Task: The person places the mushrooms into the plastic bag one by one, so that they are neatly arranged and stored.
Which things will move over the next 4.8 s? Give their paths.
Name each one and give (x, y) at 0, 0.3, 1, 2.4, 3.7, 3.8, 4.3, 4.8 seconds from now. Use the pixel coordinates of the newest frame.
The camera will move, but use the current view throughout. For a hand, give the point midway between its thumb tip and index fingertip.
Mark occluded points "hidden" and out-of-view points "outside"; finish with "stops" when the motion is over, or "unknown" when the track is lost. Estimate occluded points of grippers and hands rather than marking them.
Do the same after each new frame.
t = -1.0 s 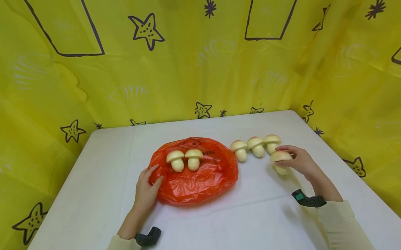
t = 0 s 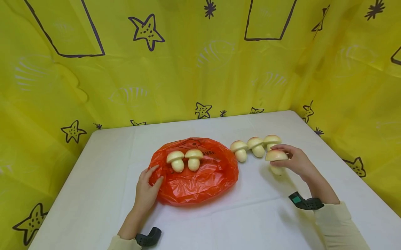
cream toy mushroom: (276, 160) (277, 161) (263, 156) (225, 152) (212, 154) (212, 154) (211, 156) (210, 158)
right hand: (275, 156) (275, 155) (260, 151) (223, 147) (209, 150) (209, 150) (209, 153) (209, 154)

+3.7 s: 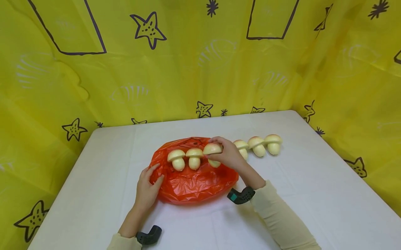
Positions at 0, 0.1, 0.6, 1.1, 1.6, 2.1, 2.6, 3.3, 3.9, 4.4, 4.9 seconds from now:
cream toy mushroom: (213, 153) (213, 153) (212, 155) (211, 157) (209, 158) stops
right hand: (210, 150) (210, 149) (210, 152) (210, 153) (209, 155) (207, 156) (207, 156) (225, 147) (240, 145) (247, 145) (247, 145)

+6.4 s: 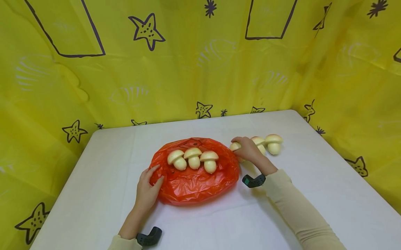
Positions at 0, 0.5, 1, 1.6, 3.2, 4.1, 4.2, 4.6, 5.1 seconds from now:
cream toy mushroom: (237, 150) (240, 149) (242, 147) (240, 146) (220, 152) (199, 165) (197, 166) (192, 168) (183, 172)
right hand: (236, 147) (239, 144) (241, 142) (238, 141) (218, 148) (197, 160) (194, 162) (189, 164) (180, 167)

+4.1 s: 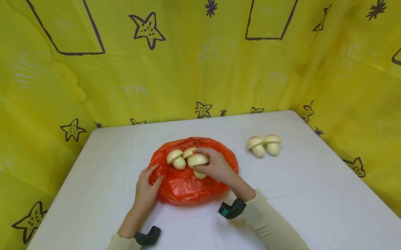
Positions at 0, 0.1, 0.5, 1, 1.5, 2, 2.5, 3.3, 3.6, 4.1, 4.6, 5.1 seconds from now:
cream toy mushroom: (199, 165) (197, 166) (191, 168) (182, 172) (178, 174) (176, 176) stops
right hand: (196, 160) (194, 162) (188, 164) (180, 167) (175, 169) (174, 171) (173, 172) (178, 172) (195, 163) (217, 151) (233, 144) (247, 139)

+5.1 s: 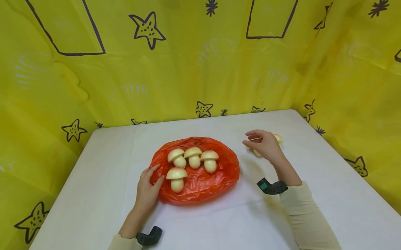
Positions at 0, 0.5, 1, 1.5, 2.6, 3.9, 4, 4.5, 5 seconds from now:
cream toy mushroom: (256, 147) (256, 147) (256, 147) (256, 147) (254, 147) (254, 148) (254, 148) (252, 149) (246, 150)
right hand: (248, 138) (257, 135) (263, 135) (261, 138) (255, 143) (254, 144) (254, 143) (251, 144) (245, 144)

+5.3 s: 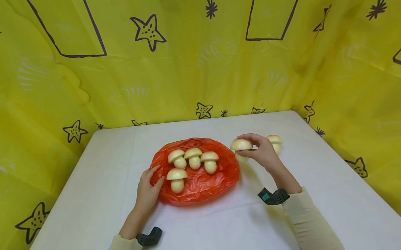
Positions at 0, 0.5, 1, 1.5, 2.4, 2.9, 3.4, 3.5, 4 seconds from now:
cream toy mushroom: (241, 150) (227, 156) (212, 164) (203, 171) (200, 175) (198, 177) (196, 179) stops
right hand: (240, 145) (227, 152) (211, 159) (202, 165) (197, 170) (196, 173) (194, 174) stops

